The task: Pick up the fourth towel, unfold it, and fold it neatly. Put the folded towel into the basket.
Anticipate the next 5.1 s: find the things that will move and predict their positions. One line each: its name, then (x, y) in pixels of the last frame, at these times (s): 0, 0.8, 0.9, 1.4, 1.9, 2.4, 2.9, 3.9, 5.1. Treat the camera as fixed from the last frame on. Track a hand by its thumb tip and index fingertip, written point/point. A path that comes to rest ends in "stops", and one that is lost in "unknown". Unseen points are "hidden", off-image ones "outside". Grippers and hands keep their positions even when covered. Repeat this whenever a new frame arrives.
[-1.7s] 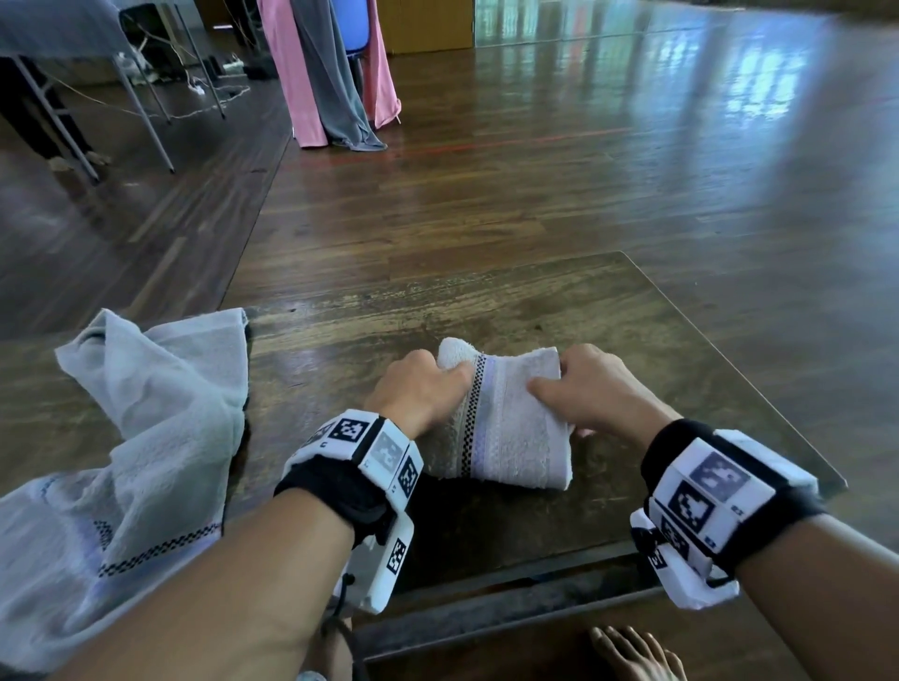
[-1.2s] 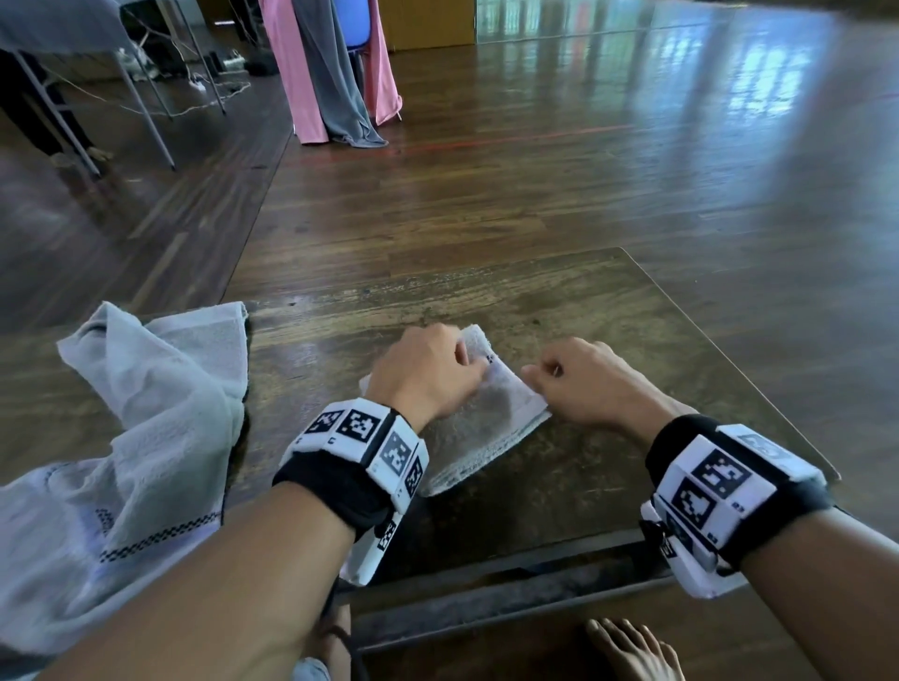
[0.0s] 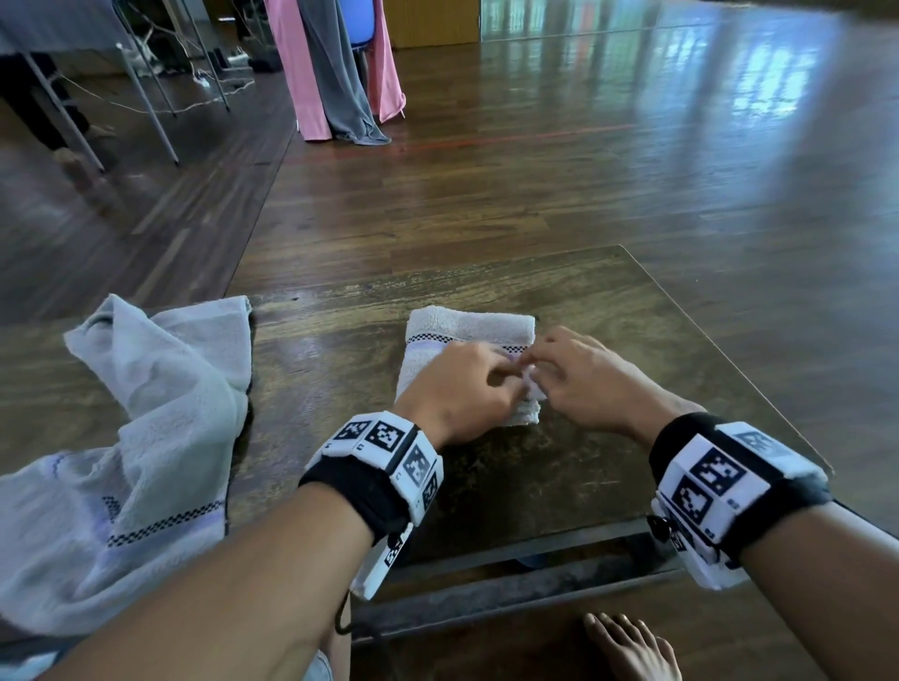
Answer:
light grey towel with checkered stripe: (468, 358) (484, 390) (483, 390) (486, 388) (478, 389) (459, 355) outside outside outside
left hand: (526, 375)/(525, 381) (502, 410)/(488, 341) (507, 412)/(488, 339) (501, 425)/(460, 331) (496, 369)/(440, 323) (455, 323)/(439, 330) outside outside outside
right hand: (531, 368)/(510, 364) (493, 367)/(490, 308) (476, 361)/(478, 318) (473, 389)/(511, 329) (460, 405)/(513, 328) (512, 326)/(551, 346) outside/(51, 286) outside outside

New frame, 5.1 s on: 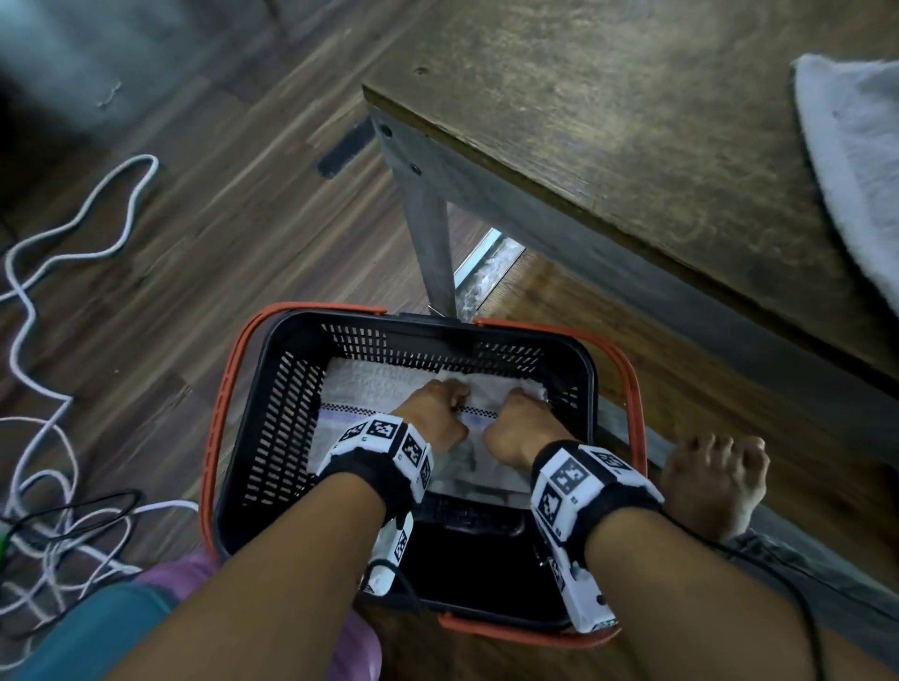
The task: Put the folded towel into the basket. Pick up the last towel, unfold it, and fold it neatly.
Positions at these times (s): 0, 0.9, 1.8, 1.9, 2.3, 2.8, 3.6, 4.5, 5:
light grey towel with checkered stripe: (478, 438) (544, 612) hidden hidden hidden hidden hidden hidden hidden
light grey towel with checkered stripe: (857, 161) (857, 161) outside outside outside outside outside outside outside
left hand: (454, 425)/(465, 388) (645, 326)/(634, 354) unknown

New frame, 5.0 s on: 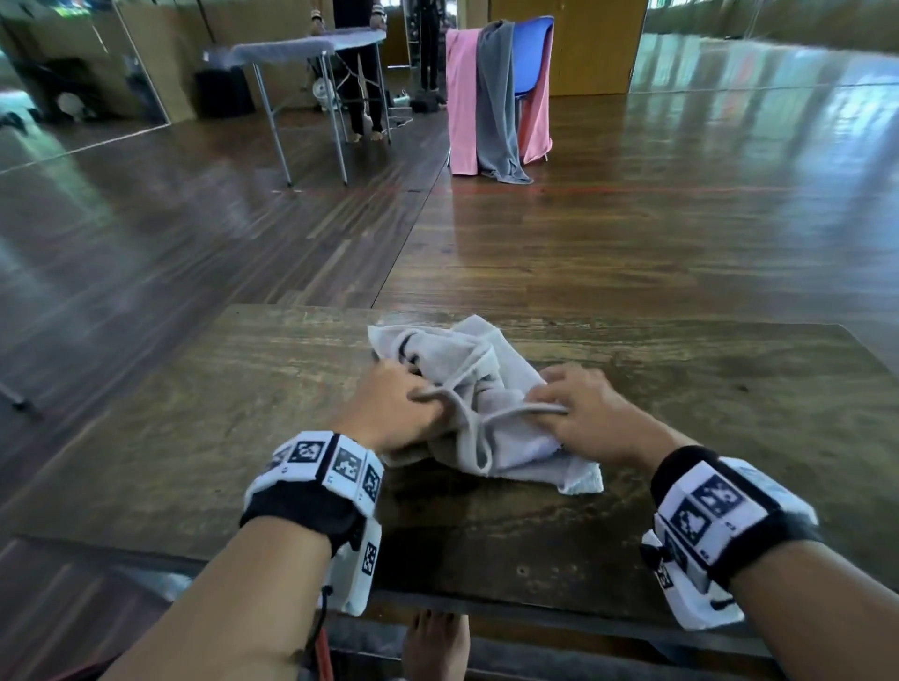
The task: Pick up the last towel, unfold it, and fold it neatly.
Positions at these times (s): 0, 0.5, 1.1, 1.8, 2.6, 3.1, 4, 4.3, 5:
light grey towel with checkered stripe: (480, 404) (548, 460) (657, 260) (603, 257) (639, 411) (697, 599) (596, 499) (637, 503) (657, 501)
left hand: (448, 406)/(420, 425) (530, 440)/(515, 448) (580, 179)/(571, 215) (515, 211)/(503, 251) (475, 373)/(455, 411) (502, 483)/(486, 533) (506, 347)/(504, 336) (665, 362)/(664, 340) (680, 374)/(677, 379)
right hand: (537, 416)/(533, 436) (557, 457)/(544, 478) (764, 208)/(728, 230) (729, 233)/(701, 238) (839, 406)/(836, 433) outside/(886, 546) (674, 390)/(678, 400) (662, 364)/(667, 365) (701, 368)/(697, 336)

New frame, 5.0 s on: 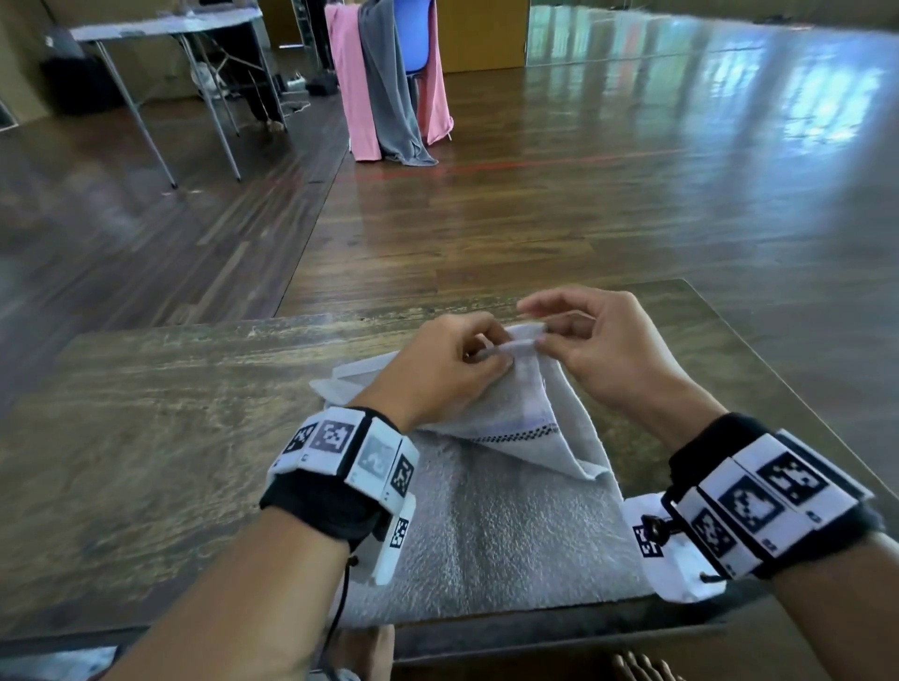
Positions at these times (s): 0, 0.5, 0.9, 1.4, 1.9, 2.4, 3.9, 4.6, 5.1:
light grey towel with checkered stripe: (499, 477) (509, 471) (503, 476) (496, 475) (492, 475) (495, 477) (486, 487) (484, 484) (479, 500)
left hand: (509, 353)/(507, 359) (535, 318)/(518, 343) (530, 325)/(518, 334) (523, 329)/(511, 334) (527, 330)/(510, 341) (452, 360)/(444, 359) (378, 393)/(377, 379) (363, 376)/(359, 366) (380, 428)/(371, 431)
right hand: (531, 343)/(519, 315) (542, 329)/(542, 315) (540, 325)/(536, 317) (531, 326)/(524, 319) (510, 333)/(511, 330) (575, 309)/(567, 306) (619, 358)/(606, 353) (605, 367)/(607, 356) (584, 431)/(587, 423)

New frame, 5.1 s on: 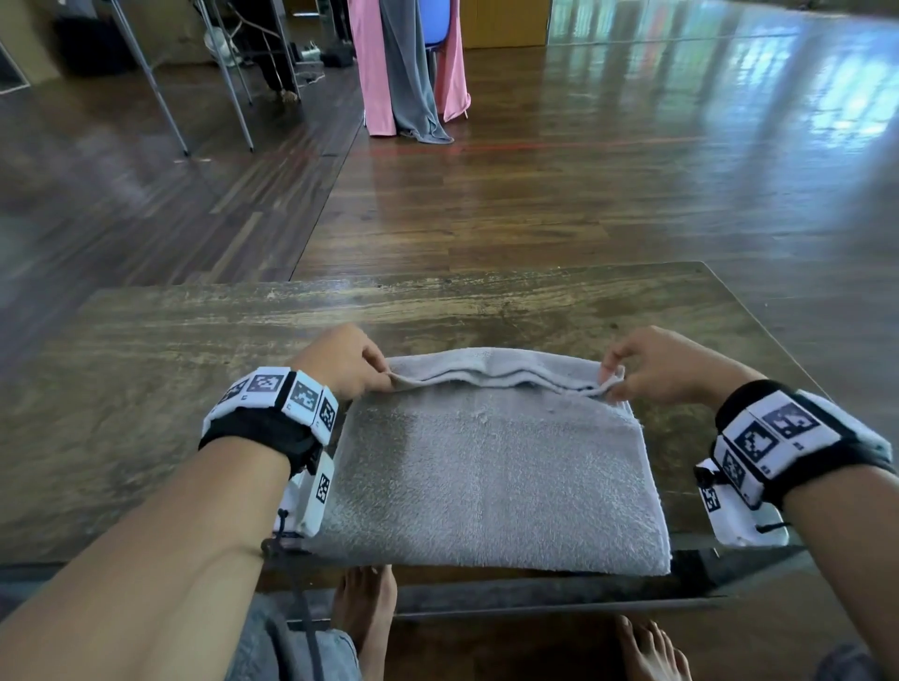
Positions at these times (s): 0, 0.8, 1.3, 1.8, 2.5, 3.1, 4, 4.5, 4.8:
light grey towel with checkered stripe: (492, 461) (489, 302) (496, 327) (510, 421) (503, 413) (506, 314) (505, 340) (509, 348) (513, 392)
left hand: (397, 388)/(389, 390) (370, 337)/(373, 332) (382, 355)/(372, 373) (384, 379)/(367, 383) (384, 376)/(383, 377) (389, 336)/(391, 329) (382, 349)/(360, 352) (479, 382)/(462, 383) (520, 407)/(506, 366)
right hand: (597, 400)/(600, 392) (618, 329)/(620, 318) (629, 342)/(636, 339) (630, 370)/(628, 383) (601, 365)/(608, 371) (657, 334)/(632, 327) (648, 348)/(663, 362) (559, 374)/(562, 386) (522, 395)/(515, 357)

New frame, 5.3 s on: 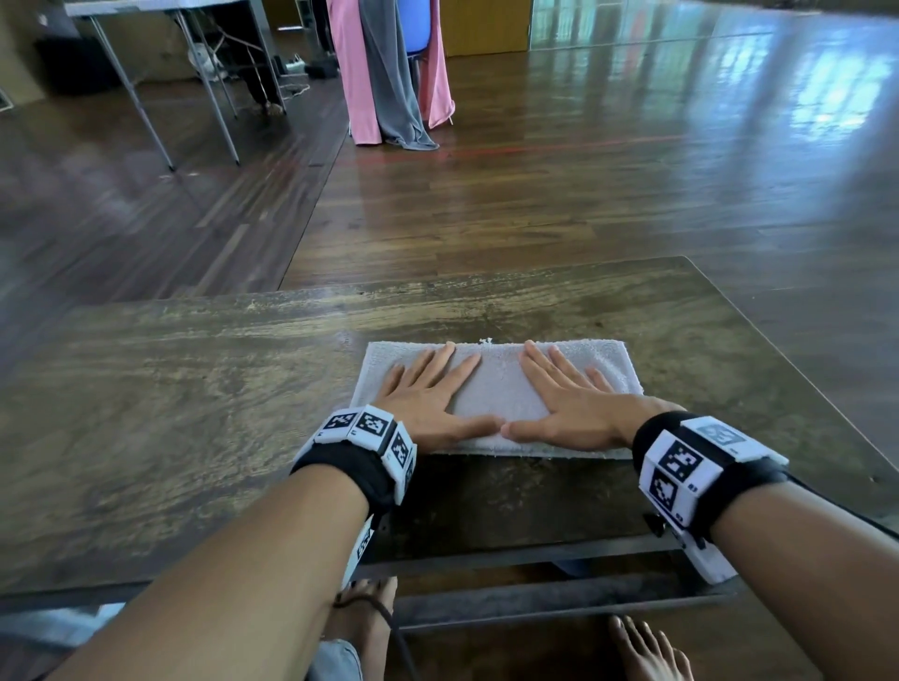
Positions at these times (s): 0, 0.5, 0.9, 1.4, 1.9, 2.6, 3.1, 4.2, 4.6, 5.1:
light grey towel with checkered stripe: (497, 396) (500, 398) (496, 397) (497, 385) (502, 365) (495, 370) (491, 378) (498, 386) (498, 387) (508, 386)
left hand: (499, 421)/(476, 353) (463, 431)/(428, 352) (456, 379)/(431, 349) (425, 392)/(437, 381) (453, 406)/(458, 396) (446, 316)/(435, 354) (437, 338)/(423, 360) (491, 363)/(482, 350) (490, 373)/(480, 335) (482, 367)/(470, 329)
right hand: (500, 429)/(520, 351) (535, 432)/(577, 349) (496, 425)/(505, 374) (534, 388)/(530, 370) (577, 425)/(524, 370) (529, 374)/(534, 366) (524, 338)/(526, 340) (498, 359)/(504, 327) (492, 384)/(516, 339) (482, 408)/(531, 335)

